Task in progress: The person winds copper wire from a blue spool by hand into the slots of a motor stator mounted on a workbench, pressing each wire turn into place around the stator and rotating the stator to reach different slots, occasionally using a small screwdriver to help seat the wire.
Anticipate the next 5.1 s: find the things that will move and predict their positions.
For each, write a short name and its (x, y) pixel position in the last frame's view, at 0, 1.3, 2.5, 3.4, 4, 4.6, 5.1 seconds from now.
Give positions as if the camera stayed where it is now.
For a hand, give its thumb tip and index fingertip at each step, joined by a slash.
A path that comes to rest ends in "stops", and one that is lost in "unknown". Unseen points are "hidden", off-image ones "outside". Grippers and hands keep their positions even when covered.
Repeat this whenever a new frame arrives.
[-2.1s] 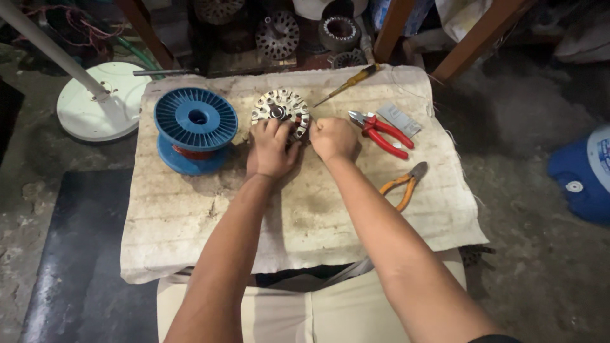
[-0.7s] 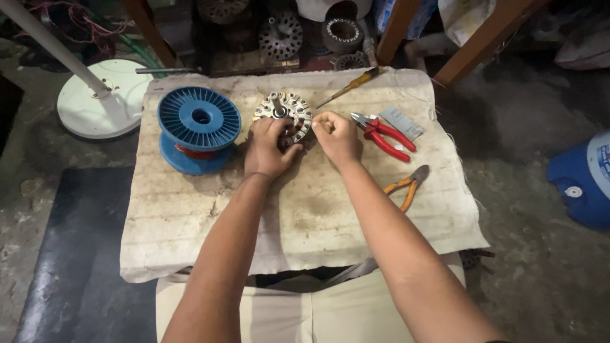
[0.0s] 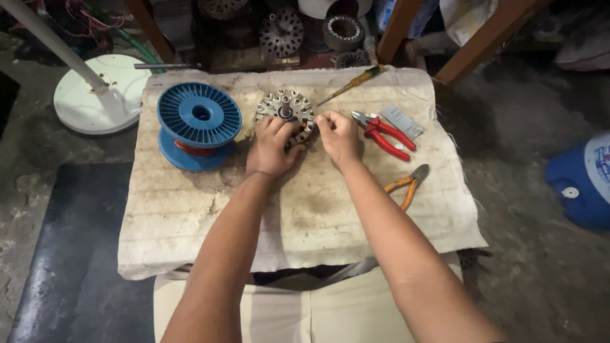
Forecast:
left hand: (300, 149)/(299, 126) (292, 142)/(286, 122) (294, 140)/(296, 115) (293, 145)/(288, 128) (293, 146)/(292, 128) (292, 146)/(294, 125) (296, 142)/(295, 118)
right hand: (317, 116)/(317, 120) (314, 120)/(319, 127) (308, 123)/(310, 119) (311, 122)/(318, 134) (324, 120)/(321, 122) (304, 128)/(300, 124) (308, 122)/(313, 125)

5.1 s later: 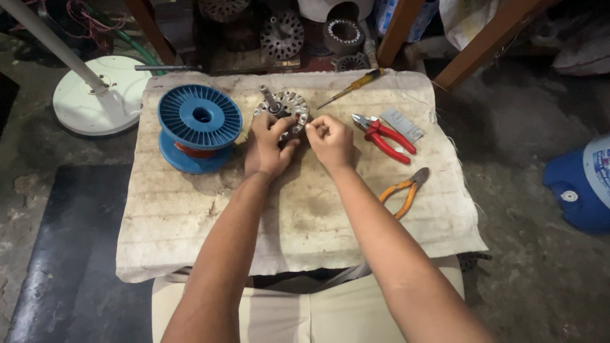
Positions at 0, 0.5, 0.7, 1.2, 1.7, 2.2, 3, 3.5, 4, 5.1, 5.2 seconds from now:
left hand: (296, 144)/(295, 120) (295, 143)/(293, 121) (290, 149)/(292, 132) (292, 146)/(287, 129) (292, 148)/(296, 133) (295, 148)/(298, 119) (297, 145)/(294, 120) (296, 143)/(293, 118) (294, 138)/(290, 117) (283, 136)/(282, 120) (289, 139)/(281, 119)
right hand: (308, 124)/(312, 127) (305, 134)/(312, 135) (308, 134)/(308, 130) (324, 111)/(323, 119) (306, 127)/(302, 125) (303, 130)/(301, 125) (306, 137)/(306, 136) (304, 135)/(305, 133) (307, 129)/(310, 129) (303, 131)/(311, 132) (302, 133)/(310, 132)

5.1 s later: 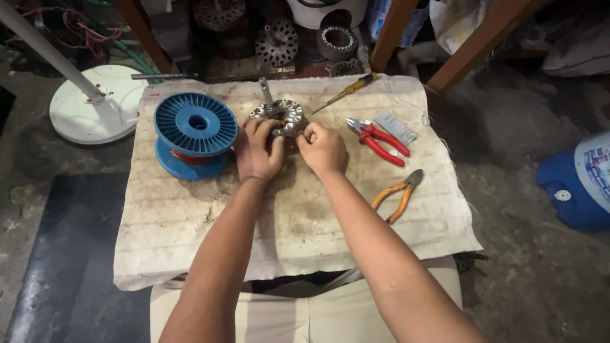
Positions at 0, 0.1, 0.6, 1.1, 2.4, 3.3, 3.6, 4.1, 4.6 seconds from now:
left hand: (280, 141)/(278, 126) (285, 144)/(277, 125) (288, 148)/(287, 132) (281, 142)/(279, 126) (277, 145)/(272, 120) (285, 143)/(284, 123) (284, 145)/(287, 125) (289, 148)/(290, 126) (290, 148)/(288, 128)
right hand: (299, 136)/(307, 137) (298, 138)/(306, 137) (313, 123)/(318, 131) (307, 131)/(314, 137) (294, 140)/(306, 121) (293, 145)/(296, 144) (298, 137)/(296, 136) (309, 127)/(305, 124) (298, 136)/(287, 123)

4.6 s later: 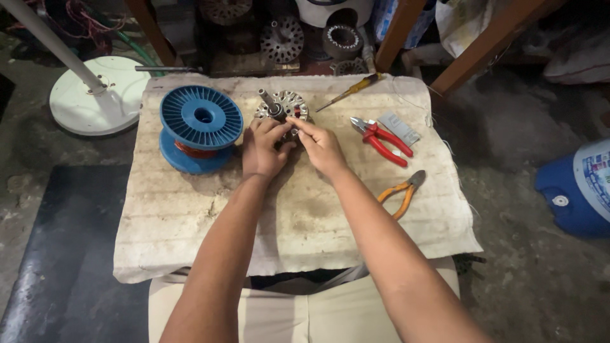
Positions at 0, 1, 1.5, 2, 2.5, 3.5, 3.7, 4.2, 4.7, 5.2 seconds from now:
right hand: (300, 134)/(290, 120) (313, 120)/(318, 125) (314, 118)/(319, 123) (303, 135)/(303, 129) (308, 129)/(305, 128) (308, 126)/(310, 123) (309, 125)/(310, 121) (311, 130)/(311, 123) (311, 136)/(305, 131) (307, 130)/(301, 130)

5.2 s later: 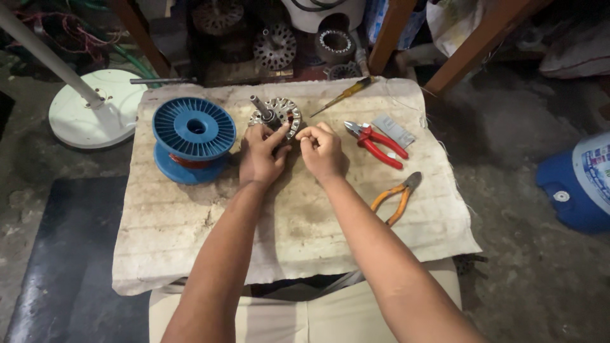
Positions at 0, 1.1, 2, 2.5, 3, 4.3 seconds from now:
right hand: (303, 135)/(298, 135) (301, 135)/(305, 135) (305, 140)/(302, 137) (306, 138)/(302, 138) (300, 135)/(296, 133) (314, 120)/(315, 115)

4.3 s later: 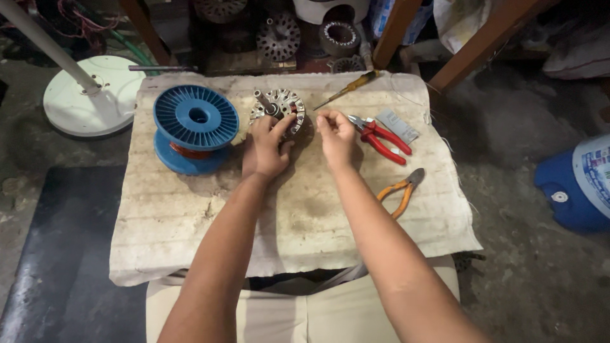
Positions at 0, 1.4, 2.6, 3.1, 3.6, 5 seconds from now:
left hand: (289, 146)/(293, 118) (290, 142)/(288, 116) (286, 144)/(288, 122) (289, 151)/(294, 127) (288, 148)/(289, 135) (294, 144)/(291, 118)
right hand: (316, 113)/(317, 109) (305, 136)/(301, 132) (299, 129)/(297, 129) (314, 119)/(305, 114) (298, 125)/(298, 128) (308, 127)/(300, 119)

